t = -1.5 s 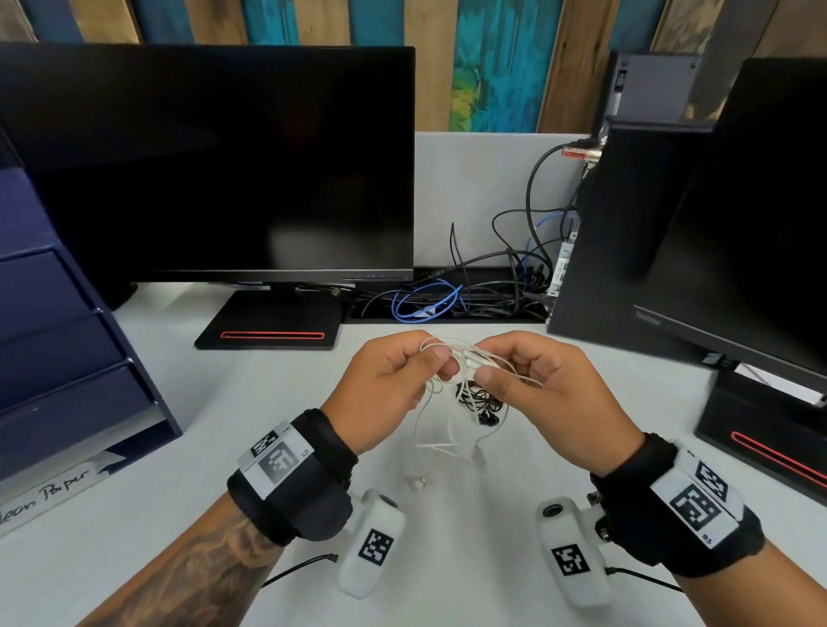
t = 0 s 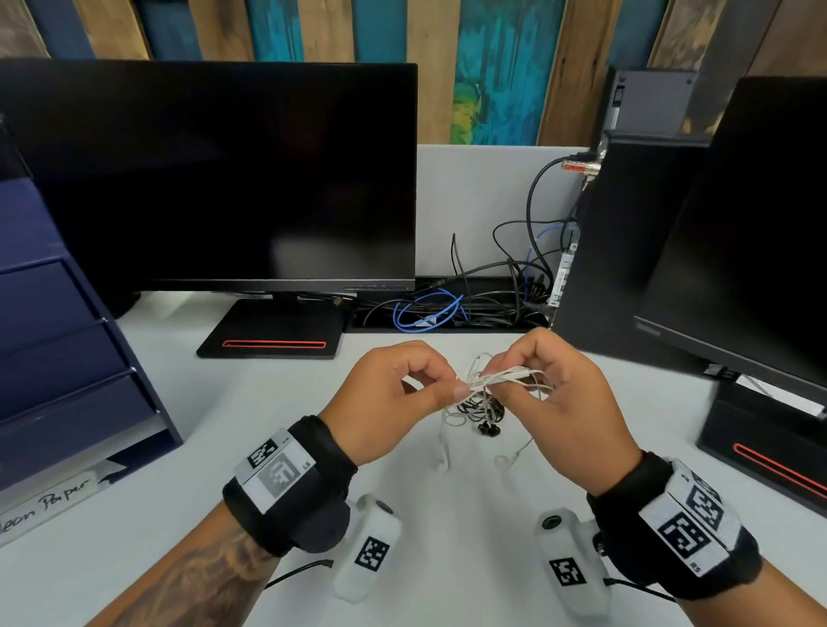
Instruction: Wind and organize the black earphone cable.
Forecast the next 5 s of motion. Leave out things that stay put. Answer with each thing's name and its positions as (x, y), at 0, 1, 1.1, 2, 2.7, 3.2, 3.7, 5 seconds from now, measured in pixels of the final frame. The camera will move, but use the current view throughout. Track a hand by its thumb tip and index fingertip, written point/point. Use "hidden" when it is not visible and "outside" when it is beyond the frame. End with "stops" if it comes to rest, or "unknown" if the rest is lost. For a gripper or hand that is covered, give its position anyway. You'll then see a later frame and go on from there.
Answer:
white earphones: (481, 390) (458, 350) (466, 367) (461, 338) (467, 312) (454, 407) (466, 396) (569, 377)
left hand: (463, 388)/(455, 395) (425, 337)/(430, 350) (446, 353)/(450, 366) (370, 328)/(373, 326) (359, 341)/(345, 346) (441, 371)/(453, 355) (454, 367)/(463, 354) (340, 327)/(361, 316)
right hand: (492, 381)/(501, 377) (461, 402)/(467, 341) (461, 399)/(471, 337) (549, 327)/(545, 322) (629, 285)/(630, 304) (471, 381)/(466, 329) (493, 363)/(483, 363) (584, 288)/(569, 329)

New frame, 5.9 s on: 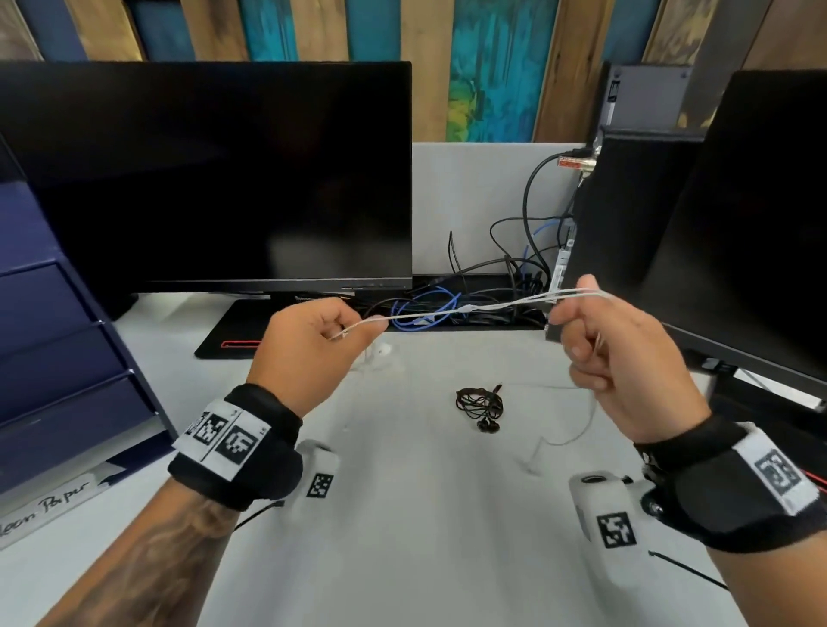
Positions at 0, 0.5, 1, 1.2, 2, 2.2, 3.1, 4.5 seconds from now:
white earphones: (478, 310) (515, 326) (441, 410) (465, 418) (539, 299) (555, 284) (462, 346) (413, 319)
left hand: (381, 316)/(359, 340) (336, 302)/(350, 313) (442, 357)/(460, 361) (434, 370)/(441, 371) (354, 339)/(368, 363) (328, 358)/(333, 381) (461, 361)/(465, 381) (391, 307)/(403, 306)
right hand: (573, 295)/(559, 324) (550, 325)/(546, 334) (450, 395)/(444, 362) (515, 330)/(519, 343) (680, 270)/(675, 268) (715, 266)/(707, 260) (488, 262)/(496, 268) (420, 296)/(431, 310)

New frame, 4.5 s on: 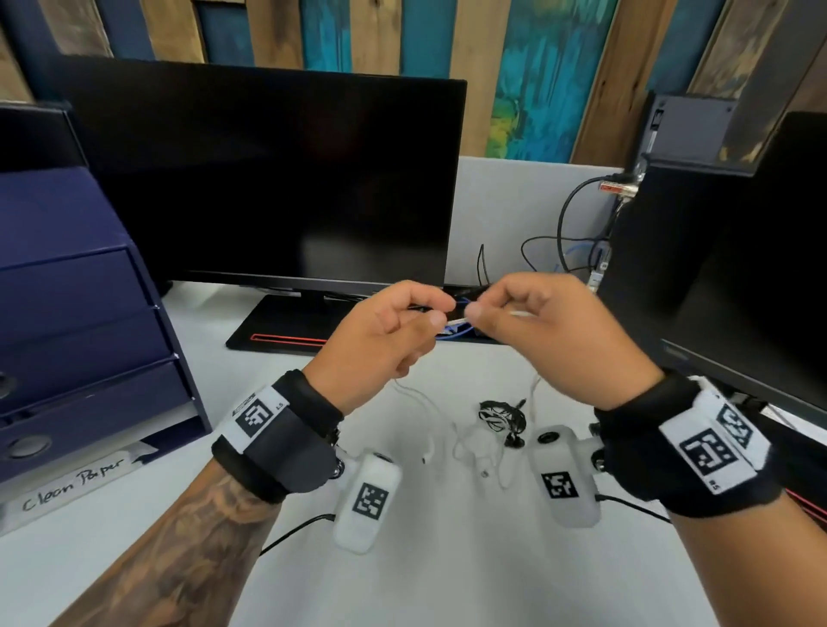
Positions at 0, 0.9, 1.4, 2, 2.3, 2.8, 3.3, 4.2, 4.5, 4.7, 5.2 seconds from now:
white earphones: (457, 330) (422, 356) (445, 327) (446, 277) (465, 293) (451, 317) (446, 273) (433, 272) (448, 274) (449, 308) (408, 280)
left hand: (436, 316)/(447, 317) (415, 289)/(433, 283) (434, 319)/(454, 345) (442, 266)/(460, 276) (465, 261)/(490, 291) (449, 301)/(464, 333) (451, 226)/(476, 225) (447, 227)/(467, 218) (449, 272)/(466, 279) (465, 268)/(473, 317) (406, 241)/(430, 244)
right hand: (467, 308)/(477, 323) (402, 398)/(404, 408) (480, 287)/(471, 292) (447, 331)/(455, 355) (500, 258)/(484, 267) (464, 314)/(462, 338) (423, 366)/(431, 385) (434, 361)/(422, 363) (457, 318)/(451, 335) (513, 245)/(499, 251) (504, 304)/(496, 325)

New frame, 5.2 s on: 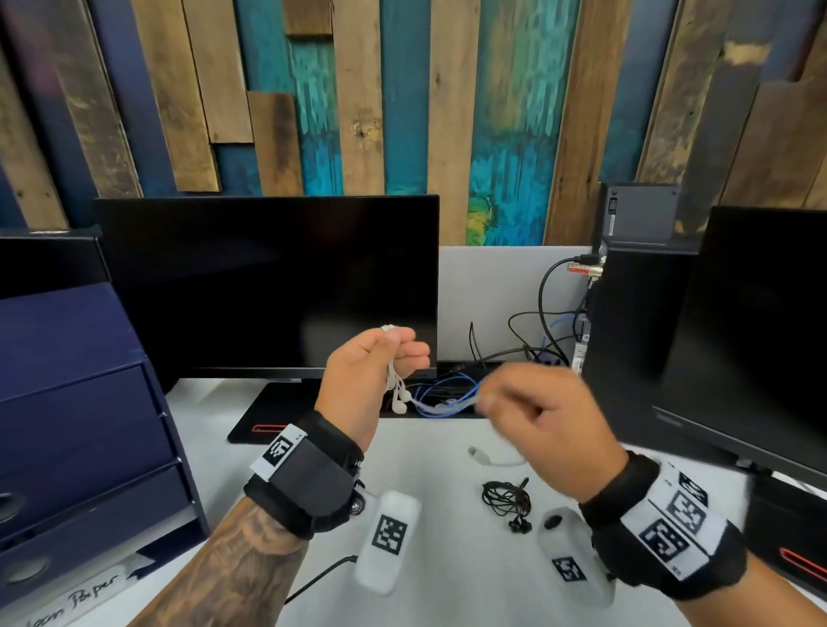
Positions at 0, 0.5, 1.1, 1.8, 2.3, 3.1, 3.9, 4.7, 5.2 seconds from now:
white earphones: (395, 375) (443, 369) (453, 406) (452, 418) (477, 415) (476, 406) (483, 398) (479, 408) (490, 412)
left hand: (393, 337)/(415, 338) (422, 317)/(450, 318) (452, 370)/(463, 409) (456, 377)/(464, 419) (470, 379)/(474, 419) (467, 365)/(458, 403) (469, 359)/(467, 400) (476, 353)/(474, 392) (484, 358)/(486, 396)
right hand: (483, 395)/(478, 416) (461, 465)/(459, 478) (496, 326)/(488, 329) (494, 378)/(480, 384) (470, 406)/(471, 415) (498, 398)/(476, 404) (473, 398)/(478, 377) (486, 393)/(476, 384) (489, 375)/(465, 410)

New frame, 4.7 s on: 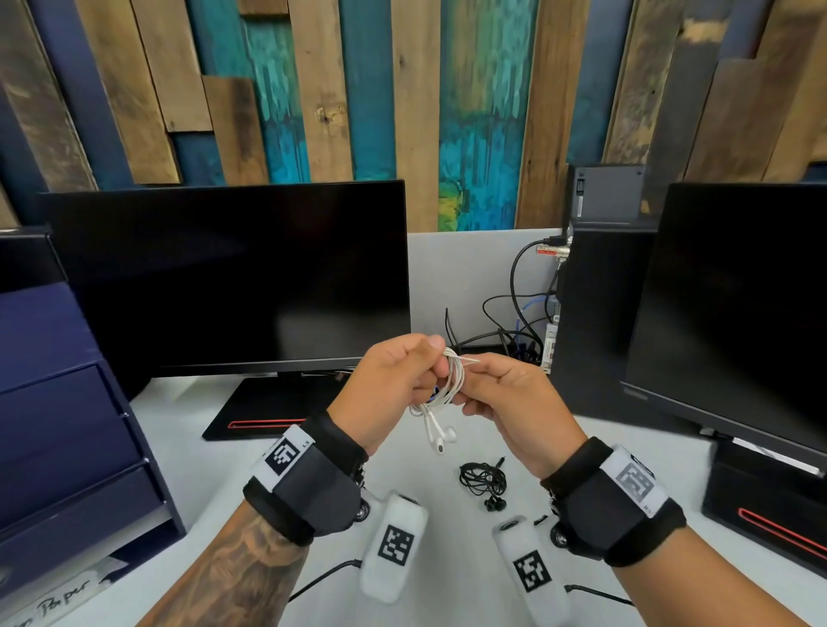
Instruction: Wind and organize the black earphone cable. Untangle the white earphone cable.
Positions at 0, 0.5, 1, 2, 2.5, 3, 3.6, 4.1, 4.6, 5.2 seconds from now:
white earphones: (442, 390) (452, 394) (423, 382) (419, 485) (414, 490) stops
dark blue drawer: (52, 407) (52, 407) (52, 407) (52, 407) (52, 407) (52, 407) (93, 407) (78, 420) (42, 464) outside
left hand: (441, 337)/(440, 376) (449, 341)/(453, 379) (417, 343)/(406, 339) (404, 459)/(421, 459) (393, 449)/(389, 435) (133, 433)/(143, 432) outside outside outside (306, 483)/(315, 490)
right hand: (454, 377)/(445, 368) (453, 358)/(432, 394) (475, 384)/(478, 398) (456, 505)/(451, 503) (448, 467)/(448, 479) (198, 459)/(209, 461) outside outside outside (350, 506)/(353, 493)

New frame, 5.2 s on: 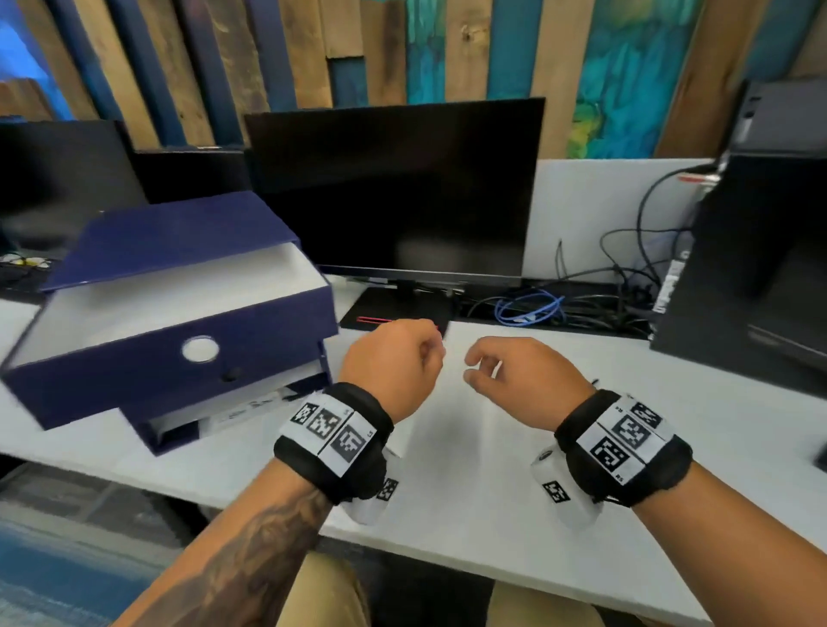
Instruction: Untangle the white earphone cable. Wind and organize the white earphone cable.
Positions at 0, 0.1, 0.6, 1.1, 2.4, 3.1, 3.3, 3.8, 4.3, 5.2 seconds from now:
white earphones: (509, 388) (509, 388) (501, 386) (469, 306) (288, 294) (282, 307) stops
black earphones: (569, 393) (569, 393) (569, 393) (569, 393) (569, 393) (569, 393) (572, 391) (551, 341) (450, 192) (211, 303)
left hand: (437, 343)/(442, 350) (466, 344)/(468, 353) (488, 368)/(479, 368) (453, 285)/(461, 285) (255, 229)/(267, 245) (537, 321)/(537, 331) (550, 358)/(539, 365) (537, 326)/(543, 329) (431, 182)/(439, 176) (187, 289)/(180, 280)
right hand: (466, 370)/(467, 365) (508, 366)/(508, 363) (512, 376)/(516, 377) (468, 289)/(473, 284) (285, 251)/(286, 263) (585, 343)/(587, 347) (580, 373)/(591, 373) (552, 324)/(550, 323) (454, 176)/(461, 167) (219, 285)/(218, 274)

